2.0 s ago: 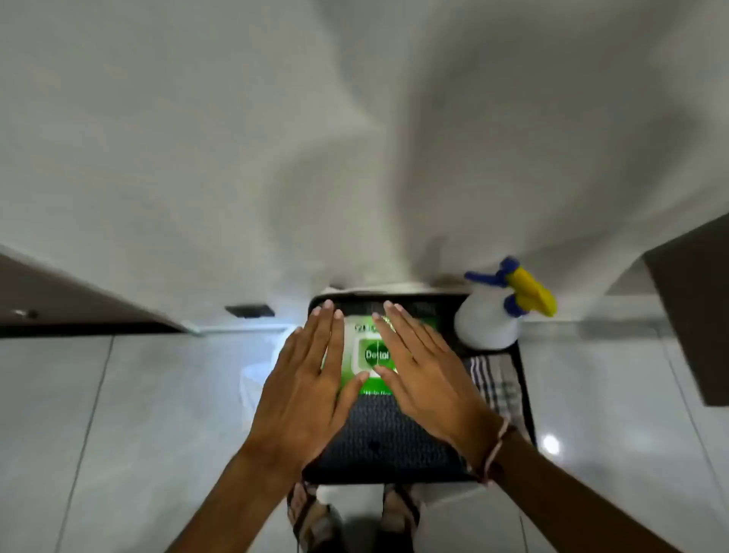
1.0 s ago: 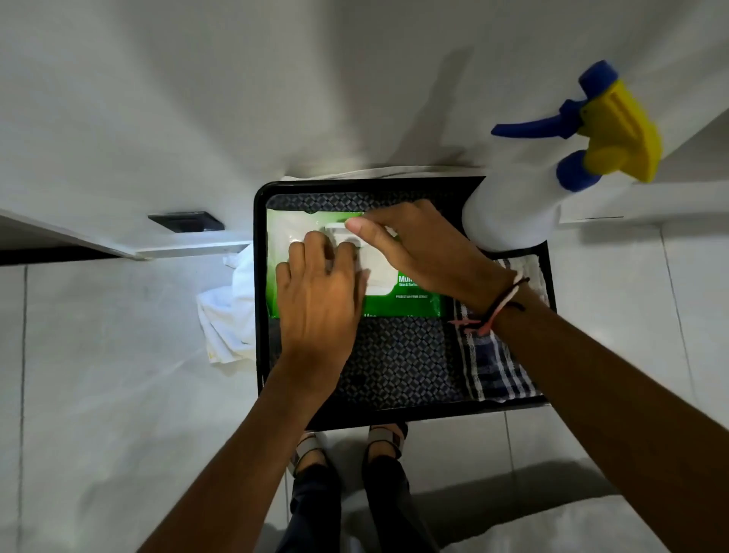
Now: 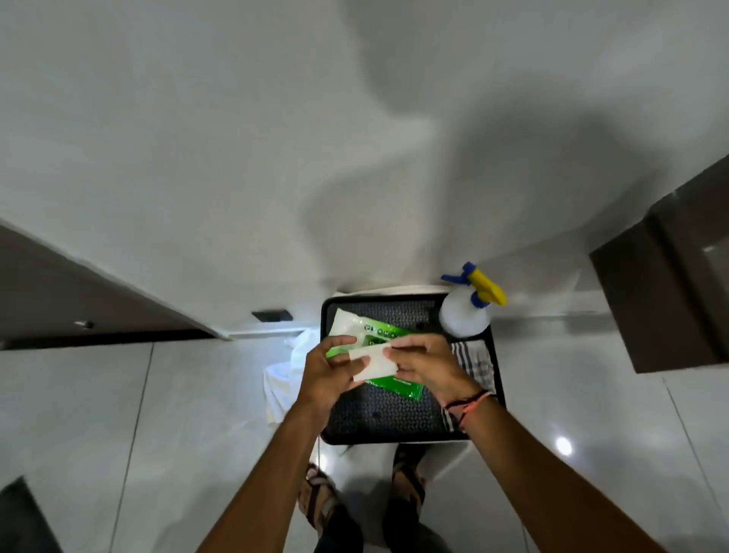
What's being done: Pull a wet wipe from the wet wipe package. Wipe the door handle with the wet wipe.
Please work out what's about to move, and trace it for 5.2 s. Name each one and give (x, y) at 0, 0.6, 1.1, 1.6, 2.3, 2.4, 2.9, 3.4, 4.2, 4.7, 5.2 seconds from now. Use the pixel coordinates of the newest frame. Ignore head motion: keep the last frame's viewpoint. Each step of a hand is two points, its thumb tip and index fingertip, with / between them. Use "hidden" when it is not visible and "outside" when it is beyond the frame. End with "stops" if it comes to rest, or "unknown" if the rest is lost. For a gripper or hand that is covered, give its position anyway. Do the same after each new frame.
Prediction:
folded white wet wipe: (372, 361) (211, 132) outside outside outside outside outside outside outside outside outside
left hand: (369, 362)/(360, 346) (176, 137)/(171, 135) outside outside unknown
right hand: (386, 353)/(387, 348) (246, 99)/(259, 93) outside outside outside outside outside outside outside outside outside

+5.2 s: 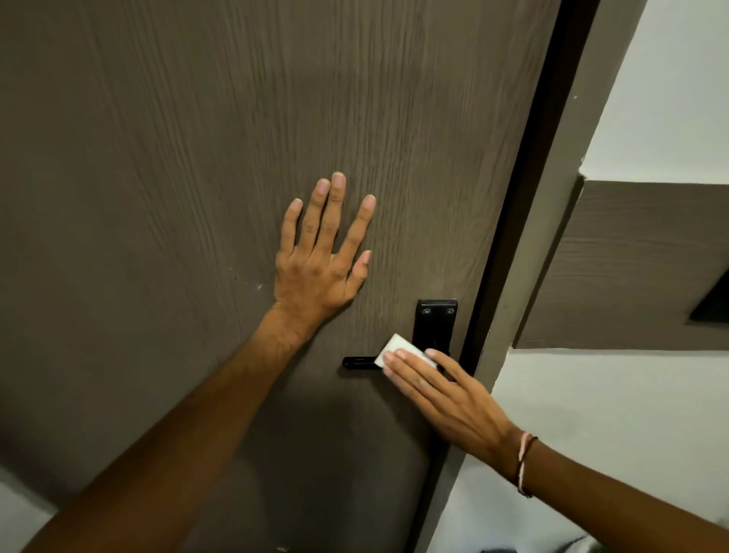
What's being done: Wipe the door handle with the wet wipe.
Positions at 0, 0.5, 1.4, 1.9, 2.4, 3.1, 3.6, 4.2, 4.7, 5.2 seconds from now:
folded white wet wipe: (401, 355) (390, 352) (440, 361) (353, 353) (425, 351) (367, 354) (434, 365) (440, 364) (382, 367) (352, 366)
right hand: (435, 387)/(393, 357) (409, 388)/(382, 355) (427, 407)/(432, 362) (374, 381)/(343, 357) (429, 388)/(417, 348) (401, 382)/(355, 364) (454, 401)/(429, 365) (360, 396)/(449, 353) (320, 388)/(387, 357) (322, 378)/(337, 360)

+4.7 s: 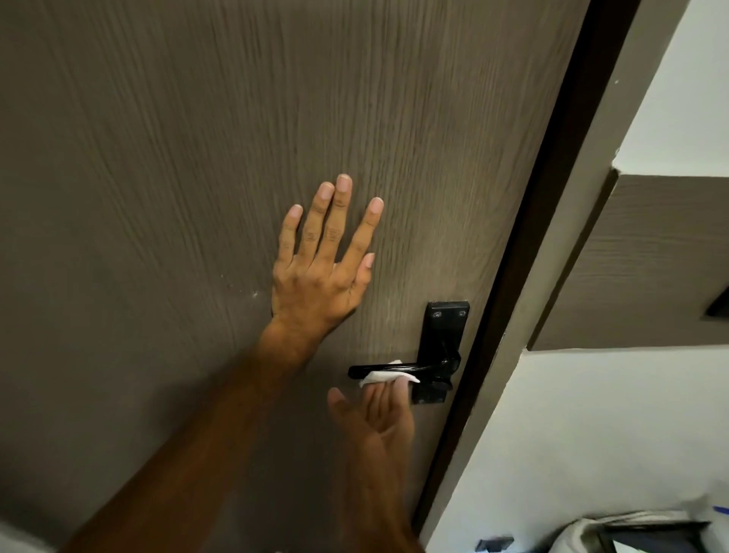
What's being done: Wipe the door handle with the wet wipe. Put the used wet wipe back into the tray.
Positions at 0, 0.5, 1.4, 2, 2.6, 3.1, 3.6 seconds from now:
folded white wet wipe: (390, 376) (358, 376) (497, 413) outside outside outside outside
left hand: (363, 246)/(363, 199) (366, 246)/(366, 200) (428, 317)/(417, 303) outside outside outside outside
right hand: (325, 404)/(393, 364) (326, 391)/(341, 370) (497, 425)/(492, 400) outside outside outside outside

